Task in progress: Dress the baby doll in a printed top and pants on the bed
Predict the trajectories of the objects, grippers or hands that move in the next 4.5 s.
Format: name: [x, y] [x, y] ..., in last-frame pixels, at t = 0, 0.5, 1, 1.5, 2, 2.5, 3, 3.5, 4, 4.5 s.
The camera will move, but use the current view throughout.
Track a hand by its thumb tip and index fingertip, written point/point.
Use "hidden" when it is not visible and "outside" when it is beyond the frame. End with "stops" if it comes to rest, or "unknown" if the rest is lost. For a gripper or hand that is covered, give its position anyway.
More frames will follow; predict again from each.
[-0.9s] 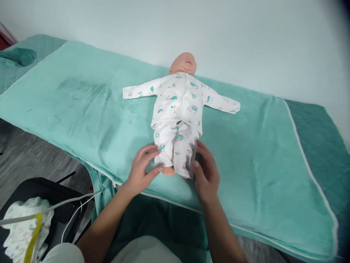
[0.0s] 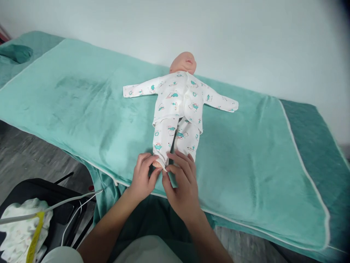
left hand: [158, 166]/[159, 157] [159, 168]/[158, 166] [154, 168]/[160, 166] [156, 168]/[161, 167] [154, 167]/[160, 168] [155, 167]/[161, 165] [160, 167]/[163, 165] [159, 168]/[162, 164] [153, 168]/[155, 162] [163, 118]/[163, 108]
right hand: [166, 171]/[165, 171] [169, 172]/[166, 171] [187, 172]/[188, 170] [188, 176]/[189, 178] [187, 175]/[188, 179] [185, 175]/[187, 179] [184, 174]/[186, 178] [184, 175]/[185, 178] [194, 177]/[195, 179] [199, 113]/[197, 104]

